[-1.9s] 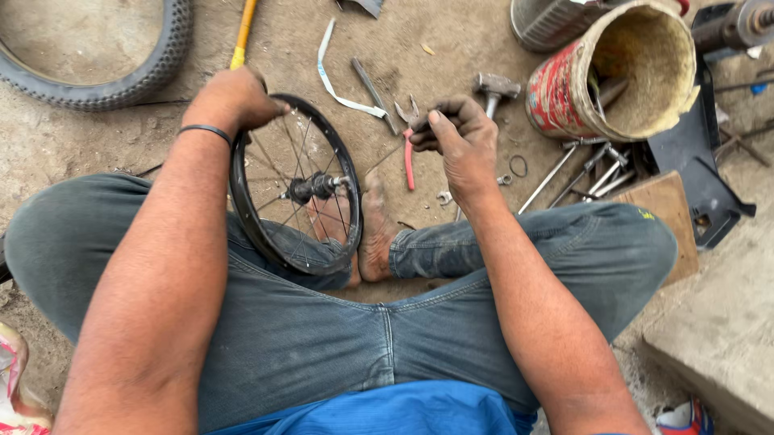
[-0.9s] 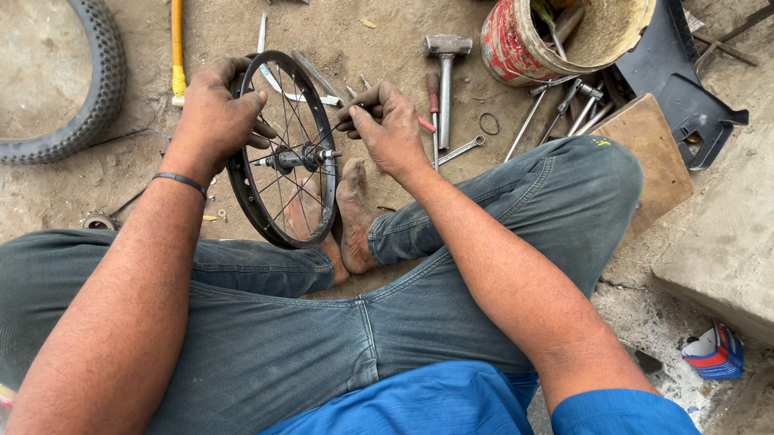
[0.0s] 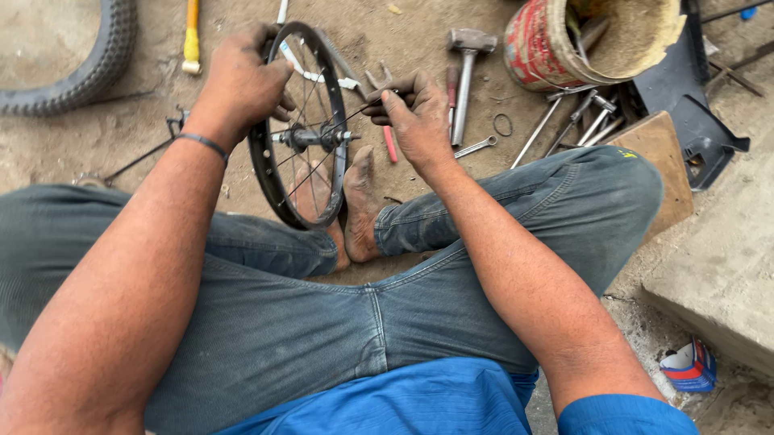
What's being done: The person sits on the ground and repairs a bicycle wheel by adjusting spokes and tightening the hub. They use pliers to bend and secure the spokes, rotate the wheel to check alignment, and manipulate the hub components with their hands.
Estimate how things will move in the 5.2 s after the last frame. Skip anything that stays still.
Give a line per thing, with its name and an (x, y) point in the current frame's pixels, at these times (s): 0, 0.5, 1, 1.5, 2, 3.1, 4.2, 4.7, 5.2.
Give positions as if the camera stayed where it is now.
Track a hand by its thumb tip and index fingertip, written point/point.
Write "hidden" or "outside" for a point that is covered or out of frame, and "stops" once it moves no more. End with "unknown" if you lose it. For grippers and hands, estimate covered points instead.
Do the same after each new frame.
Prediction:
small black spoked bicycle wheel: (299, 128) (291, 124) (290, 121) (304, 109) (304, 112) (293, 110) (300, 69) (298, 92) (301, 91)
left hand: (289, 62)/(287, 38) (279, 54)/(277, 29) (278, 54)/(270, 30) (308, 74)/(274, 3) (291, 66)/outside (276, 57)/(259, 17) (304, 49)/outside (292, 53)/(279, 44) (295, 36)/(282, 29)
right hand: (387, 92)/(390, 91) (376, 88)/(381, 87) (369, 92)/(374, 91) (366, 105)/(371, 107) (363, 105)/(367, 105) (365, 98)/(365, 99) (370, 90)/(367, 86) (370, 98)/(370, 103) (367, 97)/(370, 99)

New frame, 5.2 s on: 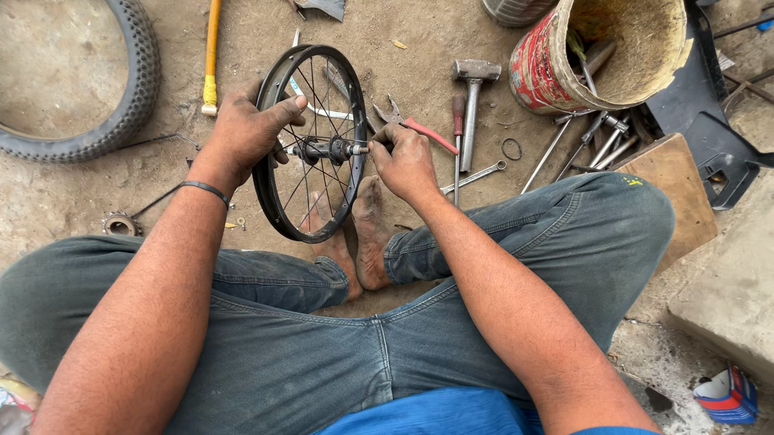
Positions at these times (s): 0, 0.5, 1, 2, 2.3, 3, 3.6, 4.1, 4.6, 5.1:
small black spoked bicycle wheel: (311, 145) (315, 155) (312, 155) (310, 152) (306, 152) (304, 151) (312, 153) (326, 156) (320, 172) (340, 176)
left hand: (303, 102)/(291, 93) (293, 81)/(298, 120) (290, 91)/(292, 133) (289, 120)/(290, 125) (285, 119)/(281, 128) (260, 120)/(268, 123) (253, 77)/(270, 94) (273, 91)/(300, 102) (294, 120)/(308, 121) (322, 145)/(333, 153)
right hand: (373, 145)/(377, 146) (379, 149)/(376, 146) (379, 150)/(372, 144) (357, 150)/(359, 145) (351, 151)/(354, 147) (349, 149)/(353, 150) (358, 152)/(365, 150) (367, 154)/(372, 151) (358, 163)/(365, 166) (371, 159)/(376, 161)

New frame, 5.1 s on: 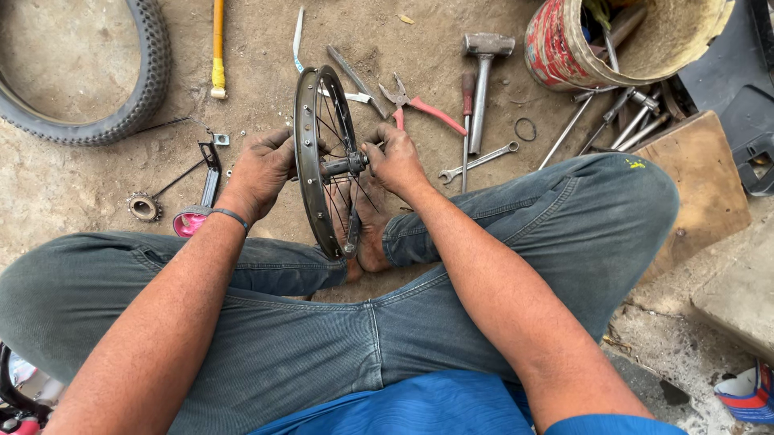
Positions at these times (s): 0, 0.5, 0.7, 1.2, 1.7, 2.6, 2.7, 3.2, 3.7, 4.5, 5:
small black spoked bicycle wheel: (328, 163) (330, 164) (311, 165) (297, 160) (318, 154) (304, 157) (297, 154) (289, 148) (281, 143) (273, 151) (277, 157)
left hand: (304, 133)/(318, 140) (315, 112)/(329, 114) (256, 100)/(283, 111) (246, 87)/(270, 99) (320, 130)/(306, 116) (287, 103)/(281, 113) (276, 93)/(271, 106) (252, 85)/(254, 102) (244, 72)/(247, 94) (247, 82)/(247, 99) (257, 88)/(256, 105)
right hand: (362, 144)/(367, 147) (365, 145)/(369, 145) (350, 146)/(354, 147) (338, 142)/(345, 136) (324, 130)/(321, 119) (314, 138)/(316, 136) (303, 129)/(306, 127) (287, 118)/(297, 121) (288, 117)/(295, 120) (274, 119)/(269, 113) (289, 132)/(291, 135)

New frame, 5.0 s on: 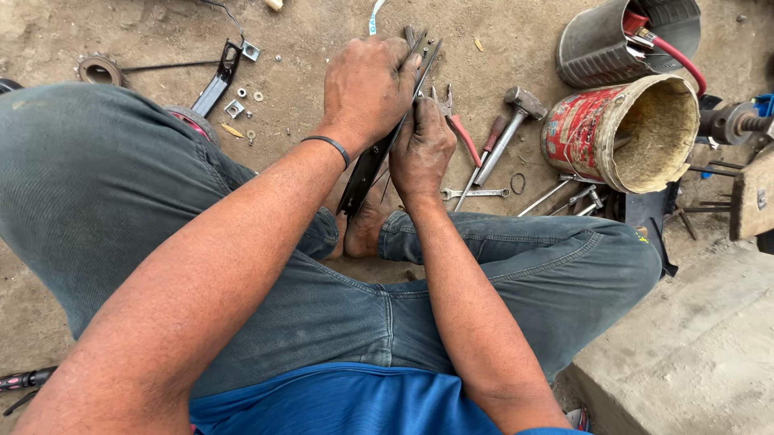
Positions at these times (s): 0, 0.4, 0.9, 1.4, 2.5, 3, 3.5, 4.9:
small black spoked bicycle wheel: (387, 127) (383, 133) (390, 144) (379, 137) (379, 138) (375, 128) (370, 118) (394, 114)
left hand: (417, 59)/(398, 71) (412, 70)/(395, 75) (424, 82)/(416, 82) (409, 61)/(398, 65) unknown
right hand: (410, 111)/(411, 114) (407, 114)/(407, 120) (417, 129)/(412, 139) (389, 137)/(395, 126) (376, 147)/(389, 150) (361, 154)/(382, 122) (353, 140)/(365, 129) (421, 84)/(423, 69)

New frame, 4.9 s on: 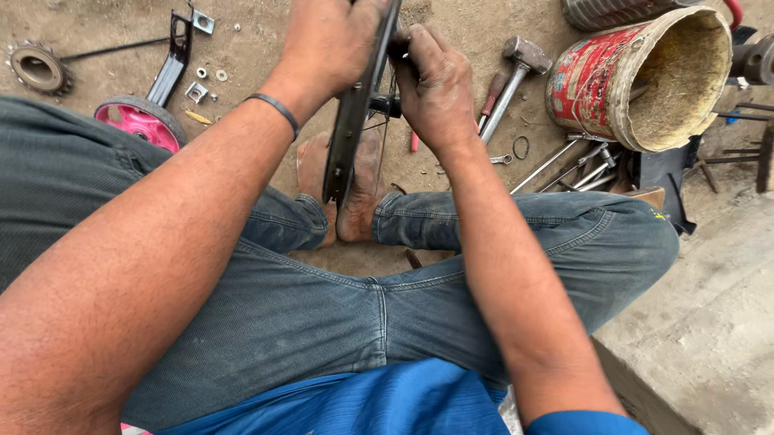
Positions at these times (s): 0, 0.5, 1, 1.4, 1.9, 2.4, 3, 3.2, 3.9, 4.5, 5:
small black spoked bicycle wheel: (365, 97) (366, 95) (360, 81) (372, 94) (343, 65) (353, 86) (389, 98) (393, 94) (382, 89) (369, 96) (365, 98)
left hand: outside/(375, 4) (390, 18)/(380, 45) (399, 23)/(401, 10) (444, 108)/(431, 70) (406, 90)/(405, 44) (402, 110)/(408, 87) (416, 79)/(434, 85) (406, 77)/(429, 82) (422, 84)/(437, 85) (423, 85)/(440, 83) (415, 93)/(433, 90)
right hand: (394, 57)/(393, 39) (374, 77)/(382, 50) (246, 199)/(249, 199) (218, 87)/(234, 72) (199, 96)/(220, 62) (283, 220)/(277, 211) (462, 76)/(466, 68) (449, 76)/(453, 70) (433, 71)/(434, 60) (420, 72)/(422, 64) (415, 81)/(423, 76)

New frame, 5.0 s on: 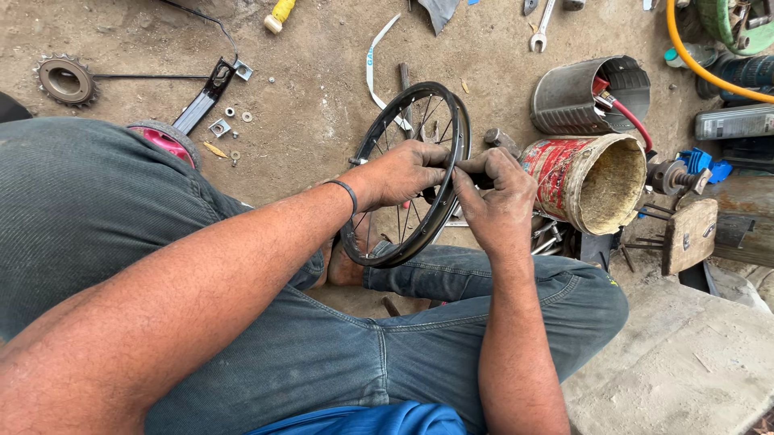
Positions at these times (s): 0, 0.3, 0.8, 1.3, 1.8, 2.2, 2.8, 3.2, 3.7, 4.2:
small black spoked bicycle wheel: (405, 174) (406, 174) (404, 167) (411, 173) (418, 169) (435, 158) (444, 161) (449, 163) (447, 165) (468, 173)
left hand: (445, 176)/(457, 176) (424, 111)/(430, 108) (418, 30)/(415, 56) (317, 31)/(306, 45) (250, 145)/(249, 147) (249, 136)/(247, 141) (243, 151)/(235, 142) (243, 143)/(237, 143) (245, 173)/(237, 163) (267, 158)/(253, 157)
right hand: (456, 172)/(464, 170) (454, 169)/(466, 164) (451, 162)/(460, 157) (454, 162)/(463, 161) (452, 154)/(463, 150) (457, 155)/(469, 145) (463, 158)/(475, 157) (462, 158)/(476, 156) (463, 159)/(475, 158) (487, 137)/(499, 132)

